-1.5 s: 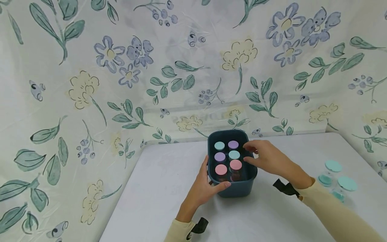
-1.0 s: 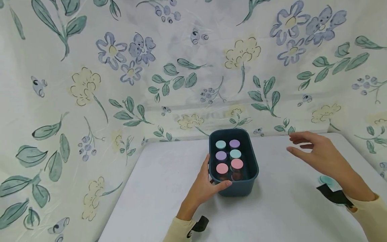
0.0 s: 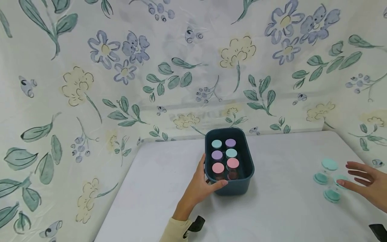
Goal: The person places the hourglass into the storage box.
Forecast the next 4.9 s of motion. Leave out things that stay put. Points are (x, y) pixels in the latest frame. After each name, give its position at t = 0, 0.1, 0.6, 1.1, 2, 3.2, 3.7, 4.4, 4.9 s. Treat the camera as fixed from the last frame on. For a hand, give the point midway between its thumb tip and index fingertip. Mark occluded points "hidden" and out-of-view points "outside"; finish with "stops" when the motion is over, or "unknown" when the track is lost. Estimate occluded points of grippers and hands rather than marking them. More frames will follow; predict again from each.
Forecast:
teal hourglass: (337, 189) (337, 189) (337, 189) (330, 187) (292, 162) (234, 161) (228, 165) (220, 172) (221, 174)
right hand: (330, 167) (330, 170) (329, 178) (322, 175) (284, 153) (223, 153) (216, 160) (207, 171) (209, 174)

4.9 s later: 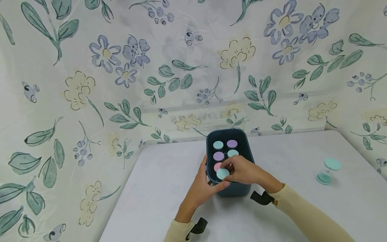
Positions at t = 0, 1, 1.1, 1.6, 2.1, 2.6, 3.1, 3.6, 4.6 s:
right hand: (211, 175) (213, 177) (213, 177) (226, 161) (265, 143) (302, 144) (314, 148) (311, 152) (318, 164)

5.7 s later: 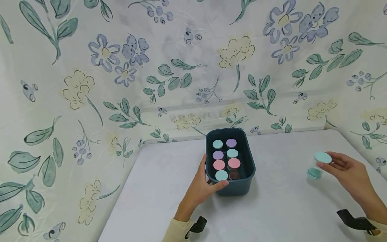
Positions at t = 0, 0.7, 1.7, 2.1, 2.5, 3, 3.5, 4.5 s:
teal hourglass: (319, 165) (303, 159) (263, 156) (252, 159) (242, 161) (235, 165) (235, 168) (235, 172)
right hand: (309, 157) (293, 151) (252, 147) (240, 150) (230, 153) (223, 159) (222, 162) (222, 171)

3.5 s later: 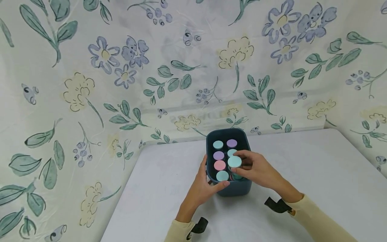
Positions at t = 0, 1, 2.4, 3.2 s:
right hand: (222, 163) (222, 171) (224, 175) (223, 175)

